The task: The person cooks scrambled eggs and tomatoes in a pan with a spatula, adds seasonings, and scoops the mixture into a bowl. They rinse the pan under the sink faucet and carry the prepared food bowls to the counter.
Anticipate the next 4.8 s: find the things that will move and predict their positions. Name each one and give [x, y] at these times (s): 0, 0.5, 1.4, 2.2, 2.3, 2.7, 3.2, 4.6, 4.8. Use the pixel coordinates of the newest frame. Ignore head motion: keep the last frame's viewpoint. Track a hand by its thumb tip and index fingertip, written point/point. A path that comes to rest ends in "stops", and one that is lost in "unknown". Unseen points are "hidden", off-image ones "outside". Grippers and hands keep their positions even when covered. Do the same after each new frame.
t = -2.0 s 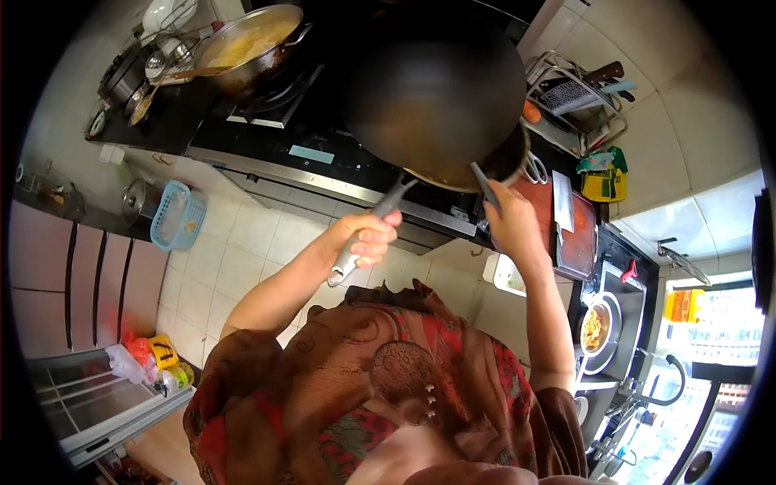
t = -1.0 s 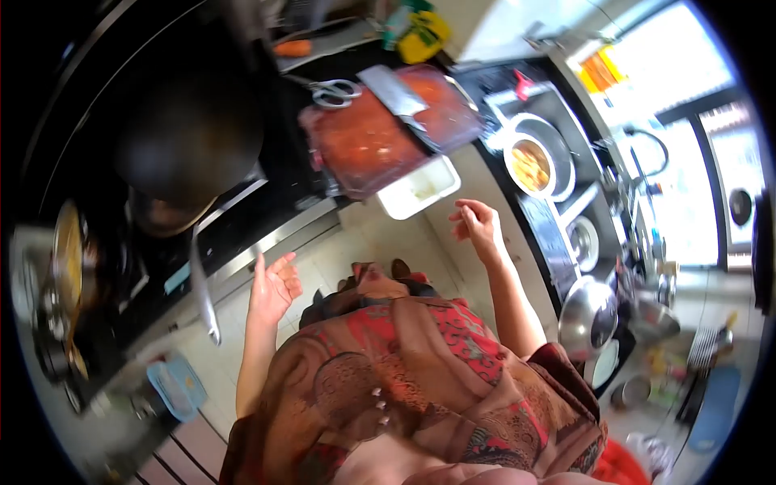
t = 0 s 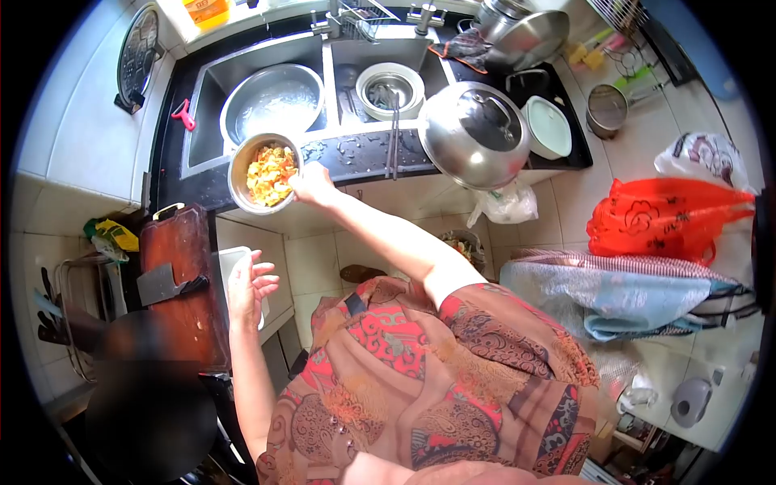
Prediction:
steel bowl of scrambled eggs and tomatoes: [266, 173] [301, 273] [301, 323] [329, 455] [335, 465] outside outside outside outside
left hand: [248, 256]/[258, 252] [283, 308]/[288, 312] [305, 361]/[315, 361] [350, 474]/[358, 470] [358, 480]/[365, 476] outside outside outside outside
right hand: [292, 179]/[297, 189] [334, 274]/[341, 284] [331, 310]/[339, 310] [338, 441]/[346, 438] [341, 453]/[348, 449] outside outside outside outside

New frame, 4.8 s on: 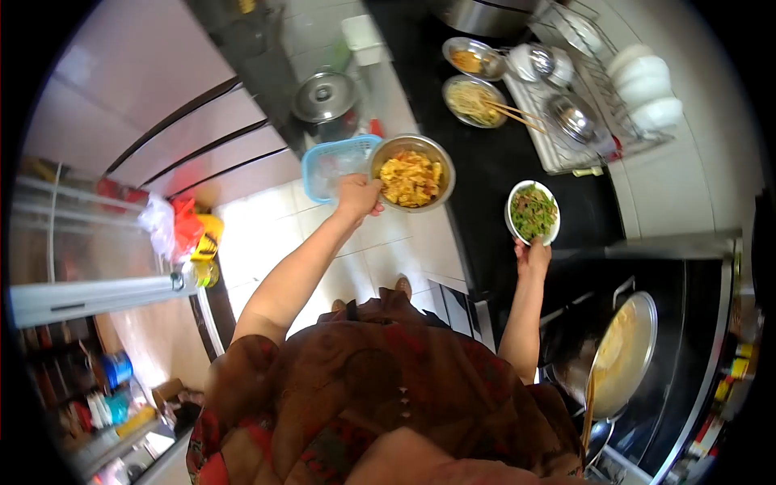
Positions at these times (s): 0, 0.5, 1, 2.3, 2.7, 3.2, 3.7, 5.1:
steel bowl of scrambled eggs and tomatoes: [411, 173] [311, 169] [318, 138] [292, 73] [198, 180] [138, 328] [134, 361] [373, 14]
white bowl of green vegetables: [532, 213] [496, 186] [471, 168] [380, 61] [286, 104] [159, 248] [137, 286] [399, 53]
left hand: [381, 181]/[381, 190] [287, 184]/[292, 195] [292, 158]/[296, 165] [276, 93]/[278, 98] [199, 209]/[204, 212] [153, 346]/[157, 346] [149, 380]/[152, 379] [349, 20]/[347, 25]
right hand: [535, 233]/[537, 228] [502, 206]/[499, 201] [484, 187]/[484, 185] [400, 71]/[399, 64] [311, 101]/[304, 96] [168, 242]/[165, 237] [142, 282]/[141, 275] [407, 65]/[413, 61]

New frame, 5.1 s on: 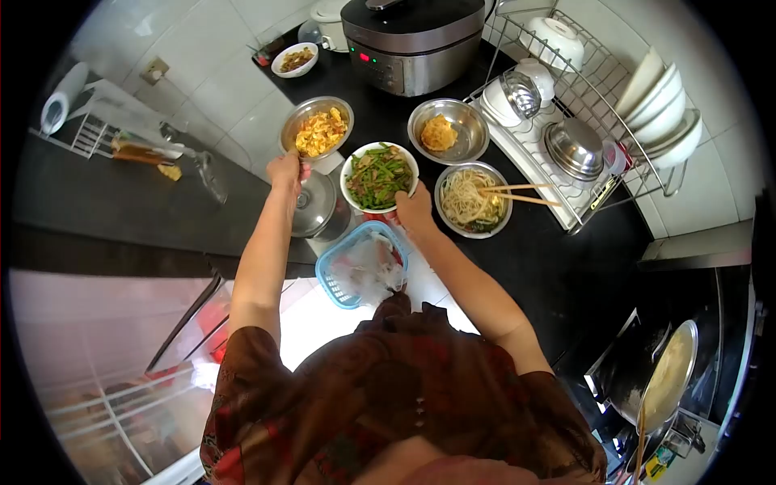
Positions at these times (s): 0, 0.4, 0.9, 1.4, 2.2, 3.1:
steel bowl of scrambled eggs and tomatoes: [318, 129] [328, 99] [331, 93] stops
white bowl of green vegetables: [380, 177] [366, 135] [374, 120] stops
left hand: [294, 148]/[295, 153] [311, 114]/[313, 120] [321, 126]/[333, 136] [447, 209]/[449, 219] [490, 223]/[488, 235] [561, 140]/[567, 113]
right hand: [399, 195]/[400, 181] [379, 152]/[384, 143] [386, 168]/[391, 163] [506, 290]/[495, 286] [555, 384]/[549, 376] [560, 349]/[562, 336]

